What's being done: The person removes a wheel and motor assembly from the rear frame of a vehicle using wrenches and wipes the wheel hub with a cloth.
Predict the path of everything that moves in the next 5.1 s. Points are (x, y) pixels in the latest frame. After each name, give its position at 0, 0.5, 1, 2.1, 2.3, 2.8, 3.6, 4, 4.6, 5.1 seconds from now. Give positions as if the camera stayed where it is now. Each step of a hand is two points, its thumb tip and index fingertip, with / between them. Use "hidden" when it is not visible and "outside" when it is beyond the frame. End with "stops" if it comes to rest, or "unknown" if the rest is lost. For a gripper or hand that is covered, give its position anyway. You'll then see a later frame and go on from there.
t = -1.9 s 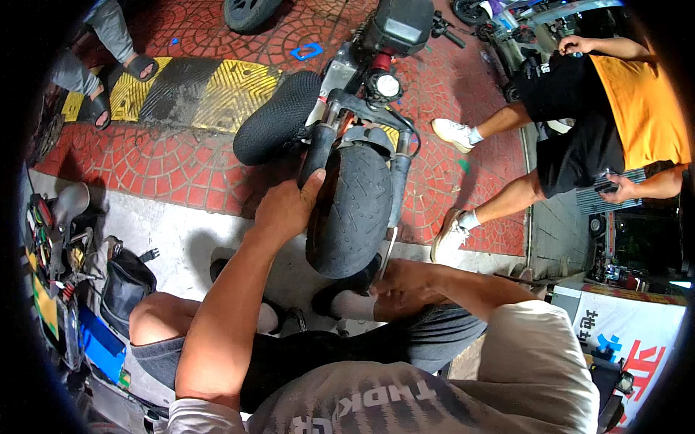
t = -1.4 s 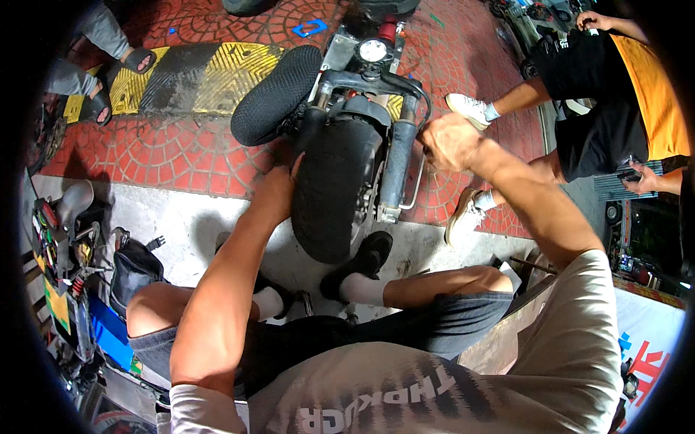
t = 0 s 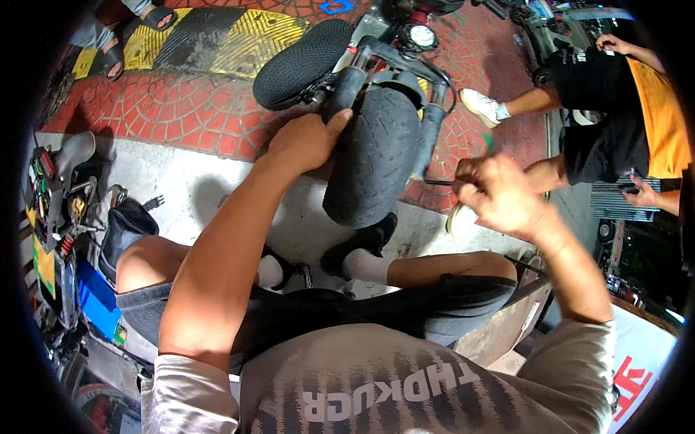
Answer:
L-shaped socket wrench: (438, 182) (431, 195) (427, 193) hidden hidden (438, 172) (401, 209) (402, 209) (412, 175) (414, 211)
silver double-ended ring wrench: hidden (288, 225) (287, 216) (288, 204) (292, 207) (317, 166) (275, 201) (275, 200) (277, 189) (275, 193)
left hand: (343, 111)/(318, 138) (315, 127)/(323, 143) (309, 126)/(312, 136) (316, 134)/(320, 134) (326, 120)/(332, 133) (327, 120)/(337, 132) (322, 136)/(324, 133) (322, 140)/(326, 138) (319, 138)/(321, 139) (317, 132)/(318, 140)
right hand: (465, 184)/(468, 178) (449, 200)/(425, 217) (445, 202)/(421, 216) (466, 118)/(460, 123) (458, 137)/(445, 141) (457, 158)/(443, 161) (405, 185)/(397, 182) (403, 196)/(395, 196) (419, 162)/(416, 160) (415, 183)/(413, 180)

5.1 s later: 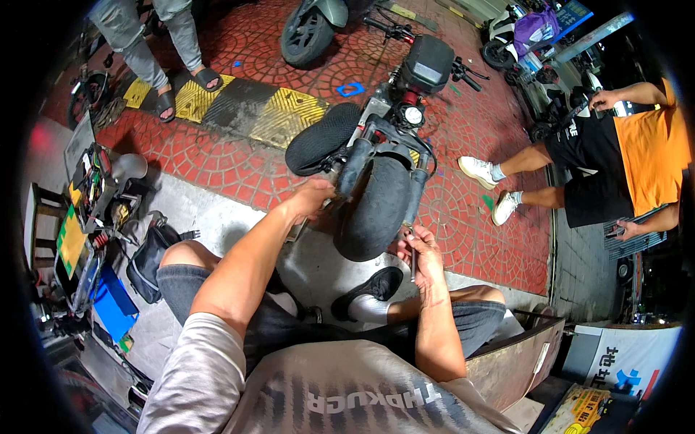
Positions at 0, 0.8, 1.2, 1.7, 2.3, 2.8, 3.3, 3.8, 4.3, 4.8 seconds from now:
L-shaped socket wrench: (413, 256) (414, 230) (415, 228) (398, 265) (398, 269) (396, 256) (408, 261) (410, 263) (407, 261) (407, 267)
silver double-ended ring wrench: (301, 227) (300, 228) (297, 230) (235, 215) (250, 223) stops
small metal axle nut: hidden hidden hidden (288, 208) (308, 205) hidden hidden hidden hidden hidden
left hand: (335, 192)/(335, 197) (333, 190)/(340, 199) (332, 191)/(334, 199) (288, 211)/(278, 207) (304, 208)/(299, 209) (338, 172)/(346, 180) (340, 175)/(343, 182) (338, 173)/(351, 180) (321, 196)/(332, 197) (290, 189)/(288, 186)
right hand: (412, 232)/(411, 231) (437, 218)/(422, 227) (443, 217)/(432, 221) (404, 233)/(402, 231) (410, 234)/(404, 232) (404, 224)/(400, 222) (415, 224)/(411, 224) (417, 225)/(411, 224) (418, 226)/(410, 225) (424, 233)/(420, 234)

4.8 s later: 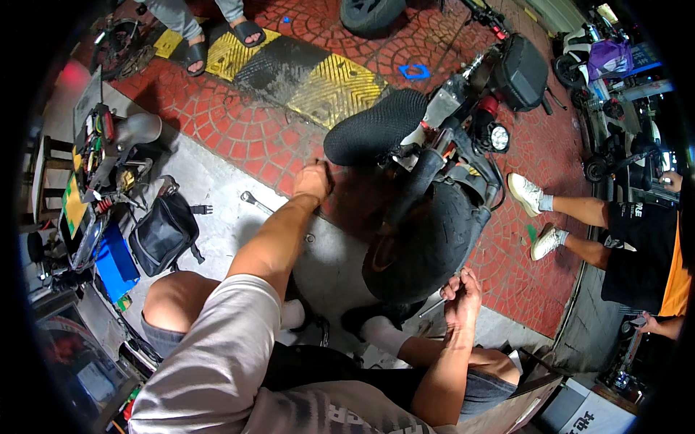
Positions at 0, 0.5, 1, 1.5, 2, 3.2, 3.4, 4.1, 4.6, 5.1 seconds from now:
L-shaped socket wrench: (437, 304) (436, 303) (435, 301) (437, 298) (448, 270) (446, 293) (450, 297) (463, 299) stops
small silver washer: (324, 166) (329, 191) (319, 190) (309, 189) stops
left hand: (324, 176)/(323, 171) (333, 211)/(340, 203) (321, 208)/(327, 187) (334, 218)/(335, 195) (354, 220)/(363, 236) (419, 289)/(392, 244) (422, 287)/(395, 245) (419, 279)/(395, 237) stops
right hand: (466, 271)/(460, 269) (466, 272)/(462, 266) (465, 269)/(462, 265) (465, 267)/(460, 263) (458, 261)/(452, 257) (461, 261)/(456, 261) (465, 265)/(461, 264) (473, 272)/(471, 271) stops

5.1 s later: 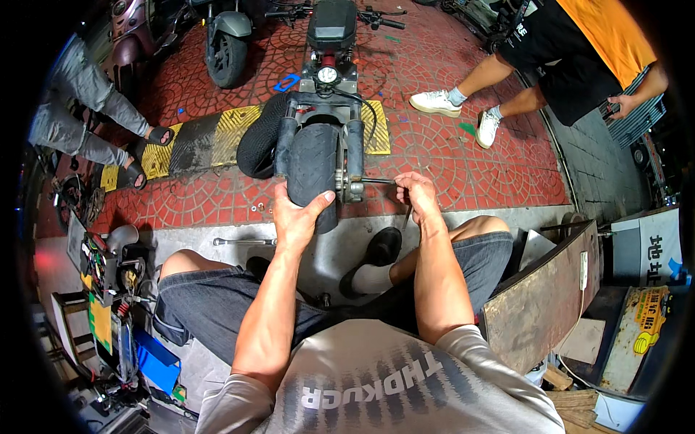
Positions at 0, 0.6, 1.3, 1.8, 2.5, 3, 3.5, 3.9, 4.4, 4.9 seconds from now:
left hand: (330, 195)/(299, 182) (330, 191)/(295, 180) (331, 190)/(297, 180) (331, 188)/(296, 177) (332, 189)/(295, 178) (329, 187)/(296, 176) (326, 201)/(298, 187) (318, 197)/(294, 184) (317, 203)/(294, 189) (315, 197)/(293, 183)

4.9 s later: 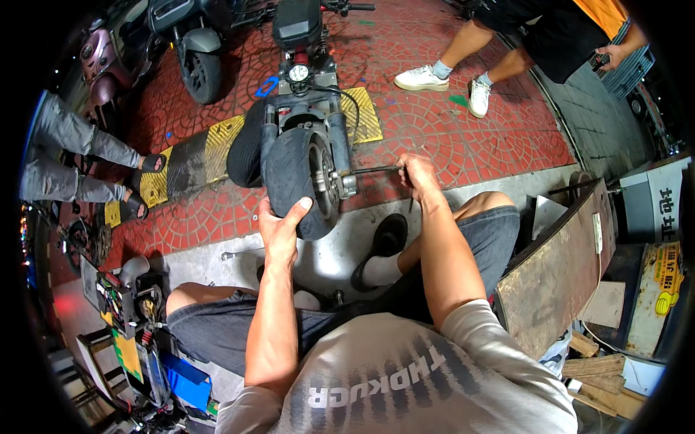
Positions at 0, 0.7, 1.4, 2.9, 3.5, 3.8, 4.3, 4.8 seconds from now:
scooter wheel with black tire and brake disc: (300, 181) (303, 181) (298, 180) (309, 205) (322, 232) (312, 261) (303, 258) (298, 261)
L-shaped socket wrench: (410, 195) (412, 196) (412, 195) (395, 175) (379, 178) (366, 179) (398, 194) (398, 194)
small black electric scooter: (300, 77) (300, 77) (300, 77) (300, 77) (300, 77) (300, 77) (304, 87) (311, 86)
long axle bolt: (372, 169) (375, 171) (374, 172) (370, 174) (364, 178) (355, 179) (367, 178) (380, 176)
left hand: (307, 200)/(285, 188) (315, 202)/(290, 191) (306, 187)/(284, 179) (332, 250)/(303, 234) (341, 278)/(315, 265) (318, 266)/(306, 269) (300, 250)/(289, 259) (292, 250)/(285, 259)
right hand: (401, 161)/(400, 164) (403, 163)/(402, 167) (403, 164)/(403, 169) (394, 158)/(391, 150) (379, 166)/(375, 159) (369, 181)/(368, 172) (331, 173)/(334, 167) (328, 228)/(329, 223)

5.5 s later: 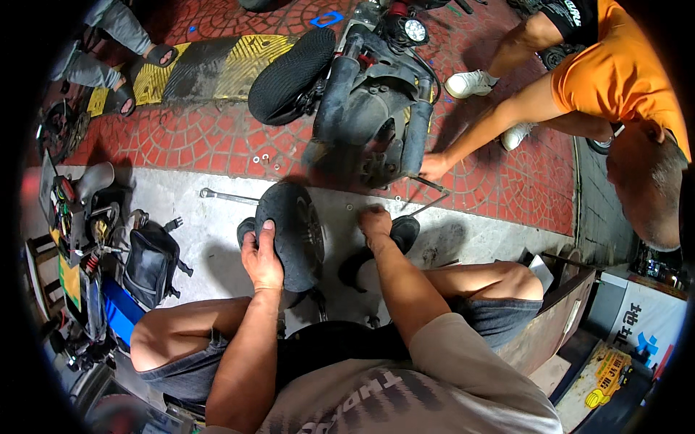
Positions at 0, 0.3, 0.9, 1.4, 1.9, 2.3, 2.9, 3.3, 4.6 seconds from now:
scooter wheel with black tire and brake disc: (291, 235) (283, 239) (282, 236) (276, 243) (356, 395) (370, 426) (330, 334) (317, 324) (320, 315)
left hand: (264, 225)/(267, 241) (263, 229)/(267, 239) (249, 217)/(256, 235) (265, 249)/(231, 226) (288, 400)/(302, 370) (318, 426)/(334, 405) (309, 341)/(298, 308) (293, 325)/(289, 300) (294, 314)/(289, 286)
right hand: (362, 209)/(365, 211) (380, 195)/(397, 199) (355, 202)/(361, 205) (365, 236)/(360, 233) outside outside outside outside/(429, 421) outside/(424, 428)

